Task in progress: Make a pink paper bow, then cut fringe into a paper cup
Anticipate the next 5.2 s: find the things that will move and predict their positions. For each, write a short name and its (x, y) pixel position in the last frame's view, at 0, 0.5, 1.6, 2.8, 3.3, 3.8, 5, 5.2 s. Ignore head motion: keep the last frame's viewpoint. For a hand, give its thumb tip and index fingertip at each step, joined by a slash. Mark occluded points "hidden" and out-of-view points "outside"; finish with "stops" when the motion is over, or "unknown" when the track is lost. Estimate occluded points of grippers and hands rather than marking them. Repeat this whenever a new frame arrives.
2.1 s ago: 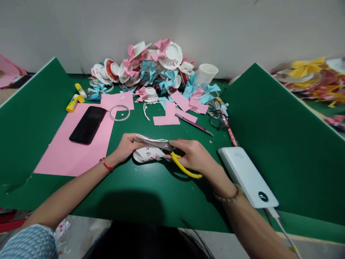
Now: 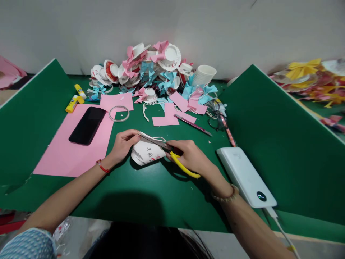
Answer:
white printed paper cup: (147, 152) (150, 153) (151, 158) (153, 159) (153, 157) (134, 136) (135, 129) (142, 137)
scissors with yellow and red handles: (170, 150) (171, 150) (170, 151) (170, 151) (173, 147) (181, 131) stops
thin white cup rim strip: (155, 138) (157, 138) (159, 140) (160, 140) (138, 126) (118, 113) stops
left hand: (141, 137)/(142, 137) (143, 138)/(146, 140) (144, 144)/(149, 143) (148, 145)/(151, 146) (149, 143)/(150, 145) (127, 124)/(128, 125) (139, 136)/(136, 126) (140, 139)/(142, 135)
right hand: (166, 153)/(167, 153) (169, 153)/(166, 150) (169, 154)/(165, 151) (169, 154)/(163, 150) (167, 147)/(167, 144) (183, 134)/(183, 129) (146, 109)/(145, 117) (153, 129)/(151, 138)

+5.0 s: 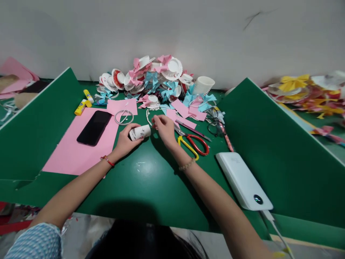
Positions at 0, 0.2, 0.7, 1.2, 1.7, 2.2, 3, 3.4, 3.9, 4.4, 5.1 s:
white printed paper cup: (140, 132) (146, 140) (154, 142) (152, 145) (152, 147) (152, 147) (152, 141) (148, 141) (142, 139) (134, 105) (155, 121)
scissors with yellow and red handles: (185, 137) (185, 137) (185, 137) (185, 137) (185, 137) (185, 137) (185, 137) (185, 137) (182, 136) (180, 145) (182, 150)
left hand: (143, 139)/(141, 129) (144, 141)/(147, 138) (152, 152)/(154, 138) (154, 152)/(156, 143) (155, 154)/(158, 145) (155, 155)/(158, 143) (151, 143)/(143, 133) (146, 137)/(146, 132) (143, 133)/(139, 126) (131, 81)/(125, 89) (159, 103)/(150, 106)
right hand: (151, 114)/(150, 121) (158, 133)/(155, 141) (162, 140)/(162, 143) (156, 147)/(154, 148) (156, 149)/(154, 150) (156, 151)/(155, 148) (156, 144)/(155, 145) (152, 148)/(153, 154) (188, 144)/(185, 132) (176, 149)/(167, 146) (181, 158)/(167, 156)

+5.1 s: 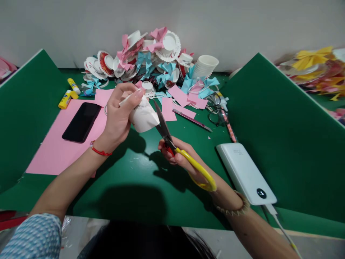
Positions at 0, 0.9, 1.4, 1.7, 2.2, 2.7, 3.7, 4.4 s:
scissors with yellow and red handles: (175, 147) (173, 148) (171, 149) (171, 149) (170, 151) stops
left hand: (145, 89)/(136, 94) (144, 92)/(137, 96) (139, 91)/(136, 97) (138, 91)/(136, 99) (140, 93)/(136, 100) stops
right hand: (173, 156)/(160, 152) (169, 155)/(161, 153) (166, 155)/(161, 154) (164, 154)/(161, 155) (161, 154)/(161, 157) (158, 154)/(162, 159) stops

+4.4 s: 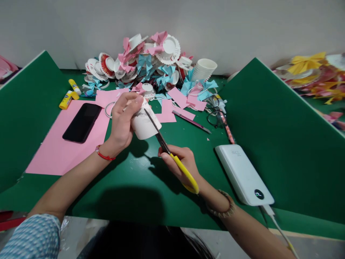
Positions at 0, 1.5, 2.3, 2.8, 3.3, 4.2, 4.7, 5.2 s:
white printed paper cup: (144, 120) (124, 103) (125, 104) (126, 105) stops
scissors with yellow and red handles: (170, 153) (163, 137) (163, 137) (164, 138) (163, 139) (164, 140) stops
left hand: (143, 96)/(139, 102) (120, 74)/(112, 80) (120, 75)/(112, 81) (121, 77)/(112, 83) (121, 79)/(113, 84) (119, 79)/(113, 84) (122, 81)/(113, 84) (122, 83)/(115, 86)
right hand: (157, 154)/(162, 162) (166, 151)/(151, 143) (165, 148)/(153, 142) (164, 148)/(153, 142) (157, 146)/(153, 143) (152, 146)/(157, 148) (151, 145)/(157, 151) (151, 145)/(159, 153)

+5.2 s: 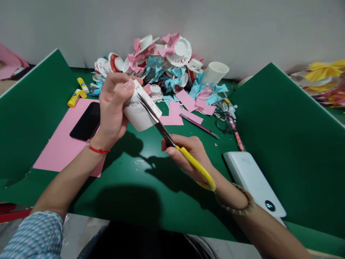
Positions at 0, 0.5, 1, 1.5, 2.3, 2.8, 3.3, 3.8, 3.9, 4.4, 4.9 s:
white printed paper cup: (141, 108) (141, 108) (141, 109) (140, 99) (134, 97) (136, 98) (139, 129) stops
scissors with yellow and red handles: (176, 146) (176, 146) (176, 147) (173, 142) (178, 142) (179, 141) (173, 154) (176, 156) stops
left hand: (137, 83)/(130, 86) (136, 83)/(129, 86) (137, 82)/(128, 86) (138, 79)/(129, 79) (139, 80)/(124, 75) (140, 79)/(126, 78) (137, 119)/(127, 115) (140, 123)/(131, 118) stops
right hand: (162, 148)/(168, 156) (161, 148)/(170, 157) (160, 147)/(172, 158) (163, 153)/(161, 146) (180, 161)/(164, 147) (182, 159)/(164, 147) (172, 163)/(164, 161) (177, 168)/(166, 161) stops

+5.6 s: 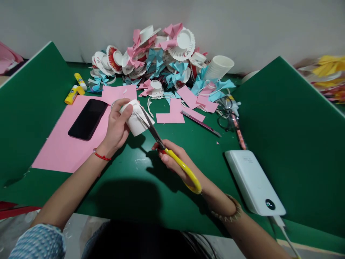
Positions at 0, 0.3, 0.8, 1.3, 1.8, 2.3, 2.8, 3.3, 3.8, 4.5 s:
white printed paper cup: (136, 118) (137, 117) (136, 117) (137, 117) (139, 118) (140, 120) (140, 120) (141, 121) (142, 123) (143, 124)
scissors with yellow and red handles: (164, 149) (166, 147) (165, 147) (166, 148) (168, 151) (169, 151) (170, 152) stops
left hand: (133, 105)/(129, 102) (132, 106)/(128, 102) (130, 106)/(127, 102) (131, 106)/(128, 102) (132, 108)/(129, 103) (134, 109)/(131, 104) (135, 110)/(132, 105) (136, 111)/(133, 106) (138, 112)/(135, 108) (140, 114)/(138, 109)
right hand: (158, 154)/(155, 152) (160, 151)/(156, 152) (159, 149)/(156, 153) (161, 152)/(156, 154) (162, 154)/(159, 156) (159, 154)/(161, 158) (159, 155)/(164, 161) (159, 154)/(164, 162) (159, 156)/(162, 161) (158, 154)/(166, 163)

